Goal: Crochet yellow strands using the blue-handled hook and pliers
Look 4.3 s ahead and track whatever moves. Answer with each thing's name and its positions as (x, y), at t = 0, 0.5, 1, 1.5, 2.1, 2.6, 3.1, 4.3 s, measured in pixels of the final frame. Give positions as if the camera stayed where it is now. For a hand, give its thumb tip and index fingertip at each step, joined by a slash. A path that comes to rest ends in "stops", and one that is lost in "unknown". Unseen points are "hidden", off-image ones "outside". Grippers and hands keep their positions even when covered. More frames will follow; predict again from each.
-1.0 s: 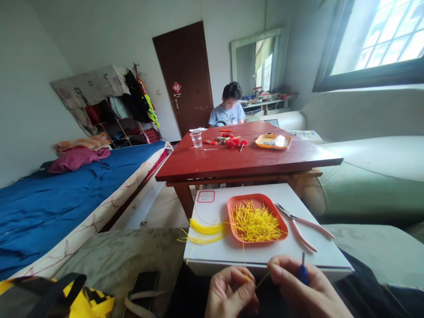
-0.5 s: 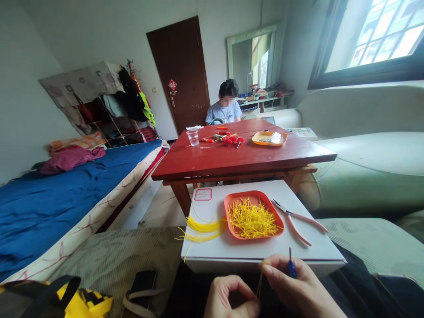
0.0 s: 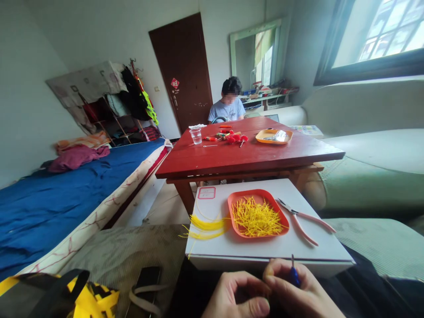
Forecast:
blue-handled crochet hook: (294, 275) (292, 279) (296, 281) hidden hidden hidden hidden (284, 275)
yellow strand: (267, 286) (265, 285) (264, 284) (273, 311) (266, 285) (273, 287) (263, 271) (268, 294)
left hand: (270, 309)/(265, 294) (266, 293)/(262, 301) (264, 297)/(259, 300) outside (246, 297)/(239, 309) (276, 293)/(272, 305) (261, 273)/(255, 284) (262, 288)/(255, 303)
right hand: (268, 275)/(271, 286) (264, 282)/(265, 291) (267, 283)/(264, 276) (297, 312)/(277, 305) unknown

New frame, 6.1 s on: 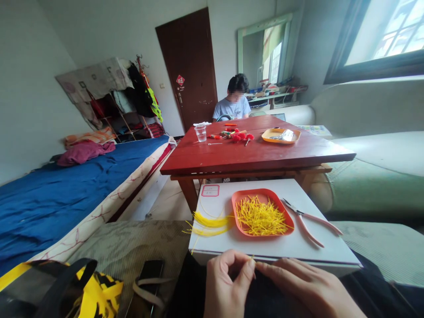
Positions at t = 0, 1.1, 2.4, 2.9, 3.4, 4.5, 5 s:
blue-handled crochet hook: hidden (267, 263) (274, 264) (308, 233) (336, 207) hidden hidden
yellow strand: (253, 261) (256, 258) (255, 259) (257, 259) (261, 276) hidden hidden
left hand: (254, 259)/(255, 273) (256, 257)/(253, 272) (261, 272)/(254, 257) (253, 262)/(253, 281) (264, 283)/(256, 297) unknown
right hand: (275, 276)/(251, 265) (264, 269)/(259, 267) (281, 272)/(271, 260) unknown

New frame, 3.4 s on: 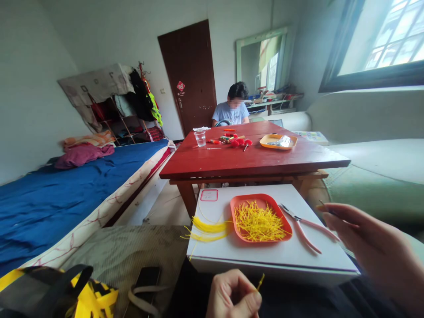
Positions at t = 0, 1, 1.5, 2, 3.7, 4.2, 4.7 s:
blue-handled crochet hook: (333, 213) hidden hidden hidden (306, 264) (299, 263) (295, 267)
pink-handled pliers: (305, 226) hidden hidden (318, 214) (303, 216) stops
yellow strand: hidden hidden hidden hidden (258, 271) (264, 277) (268, 284)

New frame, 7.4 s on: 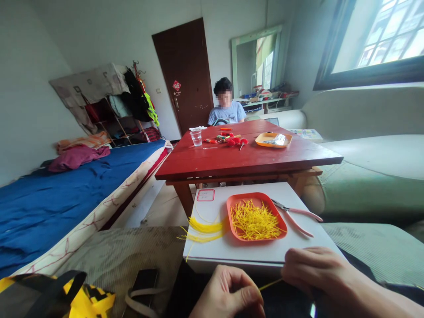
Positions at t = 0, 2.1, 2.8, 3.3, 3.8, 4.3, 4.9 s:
blue-handled crochet hook: hidden (267, 282) (262, 271) (258, 265) (260, 265) (261, 264) (268, 266)
yellow strand: (269, 284) (256, 273) (252, 267) (250, 257) (252, 258) (251, 260) (255, 258)
left hand: (263, 286)/(260, 304) (255, 274)/(253, 277) (254, 265)/(253, 275) (240, 260)/(252, 259) (248, 259)/(250, 274) (250, 263)/(249, 274) (245, 264)/(250, 276)
right hand: (291, 269)/(302, 297) (273, 287)/(261, 274) unknown

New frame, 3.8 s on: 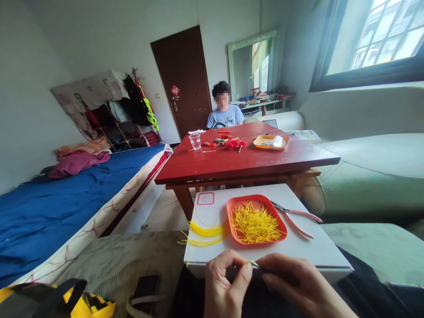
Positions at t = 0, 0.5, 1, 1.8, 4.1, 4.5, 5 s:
yellow strand: (252, 262) (252, 264) (256, 262) (232, 257) hidden (272, 272) hidden
left hand: (248, 263)/(251, 278) (251, 267)/(250, 279) (246, 269)/(252, 280) (234, 265)/(232, 287) (256, 274)/(257, 286) (273, 281)/(273, 294) (245, 231)/(251, 232)
right hand: (259, 277)/(253, 272) (260, 278)/(252, 275) (270, 278)/(261, 266) (318, 228)/(307, 226) unknown

